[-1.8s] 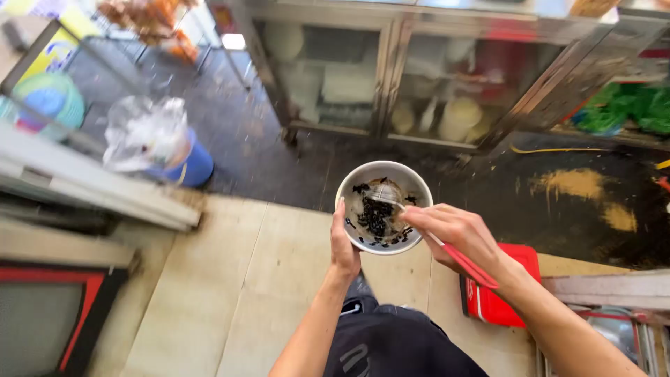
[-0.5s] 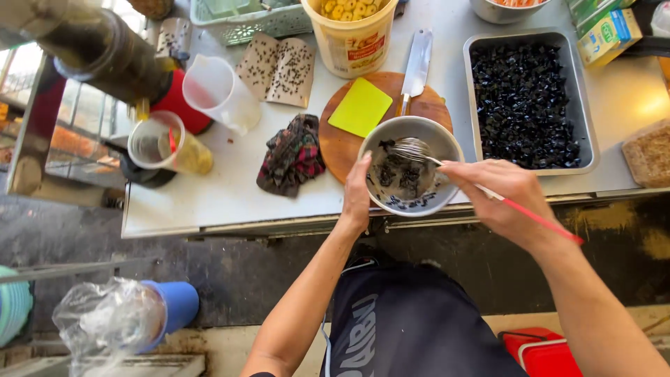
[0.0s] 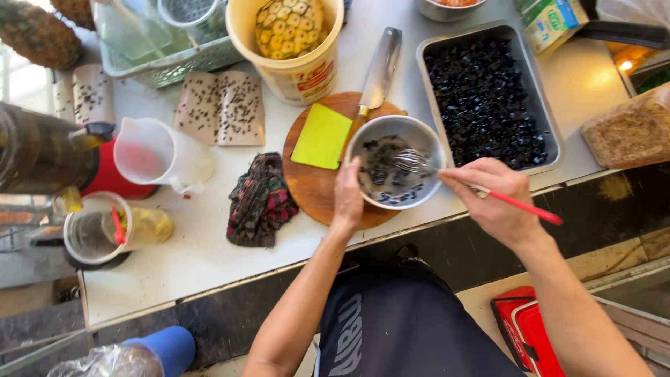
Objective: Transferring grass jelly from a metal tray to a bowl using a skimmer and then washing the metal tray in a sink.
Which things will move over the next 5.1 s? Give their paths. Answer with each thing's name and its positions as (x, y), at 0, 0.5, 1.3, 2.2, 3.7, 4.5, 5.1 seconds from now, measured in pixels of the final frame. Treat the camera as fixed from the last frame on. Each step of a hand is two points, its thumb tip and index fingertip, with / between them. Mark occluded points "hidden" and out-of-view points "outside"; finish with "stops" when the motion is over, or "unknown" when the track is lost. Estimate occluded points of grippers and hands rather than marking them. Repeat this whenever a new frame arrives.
round metal bowl: (395, 162) (381, 155) (398, 149) stops
wire skimmer with red handle: (471, 186) (474, 164) (491, 100) (596, 116) (408, 148) (416, 141) (414, 112)
rectangular metal tray: (488, 101) (488, 101) (488, 101) (502, 103) (258, 196) (283, 183) (289, 177)
left hand: (353, 159)/(363, 155) (350, 144)/(339, 149) (473, 173)/(455, 190) (469, 114)/(457, 139) (260, 235)/(253, 220) (283, 219)/(270, 209) (284, 211)/(271, 200)
right hand: (447, 181)/(447, 169) (468, 169)/(459, 159) (492, 115)/(491, 101) (602, 135)/(599, 125) (435, 150)/(412, 145) (453, 135)/(427, 132) (452, 111)/(427, 104)

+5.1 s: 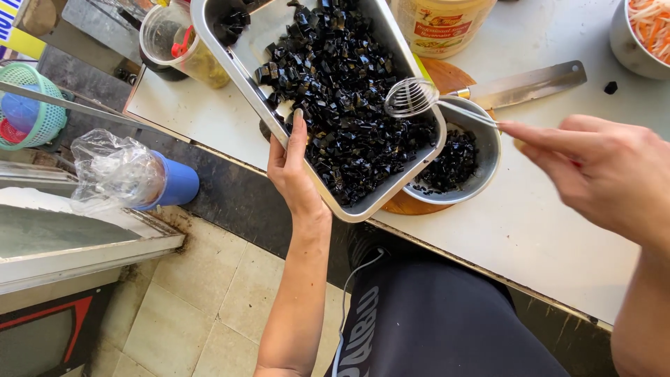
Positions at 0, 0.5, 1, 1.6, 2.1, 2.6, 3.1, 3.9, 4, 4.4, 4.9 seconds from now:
wire skimmer with red handle: (492, 124) (522, 155) (480, 134) (508, 141) (529, 162) (495, 154) (484, 79) (534, 157) (516, 139) (502, 152) (524, 169)
rectangular metal tray: (322, 92) (318, 87) (326, 85) (329, 80) (324, 80) (323, 80) (331, 77) (325, 77) (328, 77) (331, 77) (306, 74)
left hand: (297, 120)/(296, 105) (294, 120)/(296, 107) (298, 116)/(298, 101) (302, 110)/(300, 95) (298, 111)/(299, 98) (295, 110)/(294, 97) (299, 107)/(300, 94) (289, 106)/(287, 91) (292, 105)/(291, 89) (300, 97)/(299, 84) (265, 99)/(265, 80)
right hand: (532, 150)/(512, 125) (561, 180)/(538, 159) (506, 153)/(486, 131) (547, 168)/(527, 142) (567, 185)/(543, 166) (525, 174)/(506, 158) (510, 115)/(497, 83) (569, 186)/(545, 161) (551, 170)/(534, 144) (533, 174)/(513, 157) (556, 186)/(535, 166)

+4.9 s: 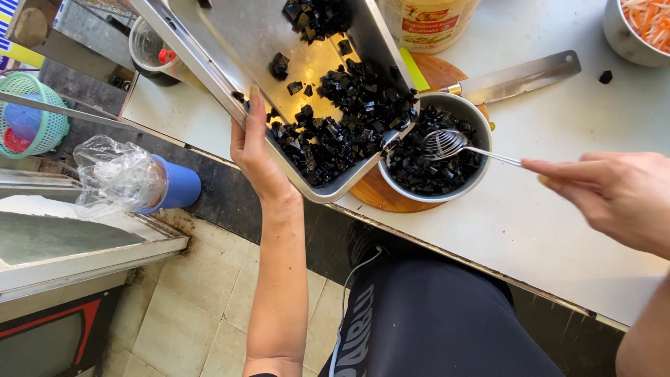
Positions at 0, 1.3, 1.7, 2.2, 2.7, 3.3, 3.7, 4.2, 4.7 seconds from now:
wire skimmer with red handle: (518, 163) (509, 111) outside outside (349, 19) (350, 14) (363, 45) (388, 80) (390, 32)
rectangular metal tray: (288, 75) (300, 66) (335, 55) (335, 51) (344, 48) (354, 48) (354, 51) (348, 47) (349, 44)
left hand: (252, 101)/(253, 81) (273, 105)/(275, 88) (294, 102)/(297, 83) (293, 101)/(296, 82) (291, 93)/(302, 75) (286, 90)/(305, 74) (271, 87)/(307, 65) (258, 74)/(301, 53) (263, 74)/(307, 52)
right hand: (552, 180)/(529, 160) (547, 143)/(530, 114) (435, 6)/outside (437, 10)/outside (387, 54)/(370, 15) (385, 54)/(366, 13) (400, 71)/(377, 38) (430, 116)/(403, 77) (424, 59)/(401, 23)

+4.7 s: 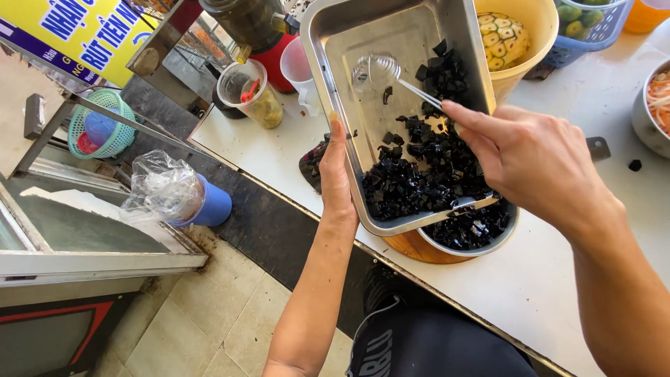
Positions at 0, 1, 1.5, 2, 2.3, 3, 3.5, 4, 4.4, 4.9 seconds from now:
wire skimmer with red handle: (440, 105) (495, 157) (507, 166) (532, 223) (532, 199) (541, 229) (510, 215) (554, 204) (520, 209) (467, 204)
rectangular metal tray: (403, 108) (386, 112) (384, 120) (381, 125) (379, 123) (395, 127) (394, 127) (374, 122) (386, 124) (400, 127)
left hand: (333, 122)/(366, 109) (345, 135)/(347, 120) (348, 138)/(346, 123) (350, 136)/(344, 116) (347, 132)/(343, 116) (358, 131)/(346, 110) (358, 126)/(346, 104) (337, 123)/(330, 104) (344, 123)/(338, 103) (347, 117)/(345, 100)
right hand: (466, 128)/(450, 99) (516, 183)/(504, 152) (528, 192)/(520, 164) (558, 249)/(537, 221) (558, 231)/(547, 204) (567, 260)/(550, 234) (531, 242)/(516, 221) (580, 241)/(564, 212) (536, 241)/(524, 213) (507, 226)/(474, 203)

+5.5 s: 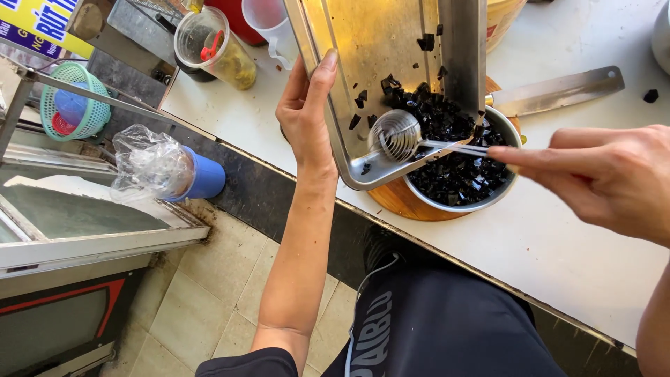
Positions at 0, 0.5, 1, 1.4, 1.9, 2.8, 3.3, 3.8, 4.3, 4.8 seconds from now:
wire skimmer with red handle: (484, 151) (509, 149) (488, 133) (477, 92) (493, 110) (532, 96) (503, 136) (520, 135) (515, 165) (536, 193)
rectangular metal tray: (389, 75) (391, 78) (392, 75) (394, 66) (389, 57) (381, 49) (382, 48) (384, 65) (382, 80) (383, 85)
left hand: (329, 65)/(320, 42) (330, 66)/(319, 41) (329, 67)/(319, 43) (324, 63)/(325, 40) (323, 59)/(321, 39) (326, 58)/(315, 32) (331, 58)/(314, 32) (331, 67)/(320, 41) (334, 89)/(320, 61) (333, 79)/(315, 48)
right hand: (521, 162)/(493, 144) (554, 166)/(522, 152) (526, 159)/(493, 133) (512, 124)/(482, 95) (522, 146)/(497, 113) (542, 146)/(534, 96) (510, 179)/(511, 137) (532, 175)/(523, 134) (529, 198)/(522, 160) (558, 232)/(544, 197)

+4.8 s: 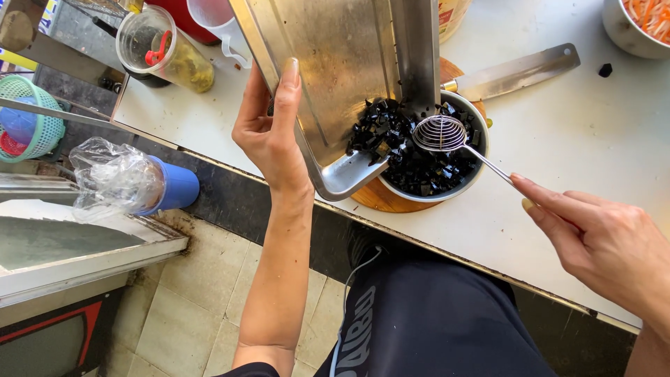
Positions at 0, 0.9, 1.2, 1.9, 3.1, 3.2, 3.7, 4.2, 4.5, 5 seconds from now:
wire skimmer with red handle: (507, 177) (491, 166) (462, 151) (455, 157) (484, 158) (496, 164) (484, 158) (496, 177) (519, 156) (514, 174)
rectangular metal tray: (343, 80) (339, 77) (348, 74) (349, 75) (356, 73) (352, 73) (357, 70) (331, 72) (315, 71) (304, 74)
left hand: (289, 77)/(267, 45) (285, 74)/(253, 40) (297, 72)/(261, 33) (294, 73)/(260, 36) (305, 70)/(269, 34) (302, 70)/(264, 32) (302, 75)/(272, 46) (269, 70)/(244, 42) (250, 71)/(234, 48) (239, 75)/(208, 42)
right hand: (531, 214)/(515, 181) (513, 192)/(497, 163) (502, 174)/(469, 150) (487, 181)/(467, 150) (514, 188)/(493, 163) (525, 192)/(500, 165) (513, 188)/(490, 159) (520, 206)/(504, 178) (537, 187)/(528, 160) (533, 198)/(521, 169)

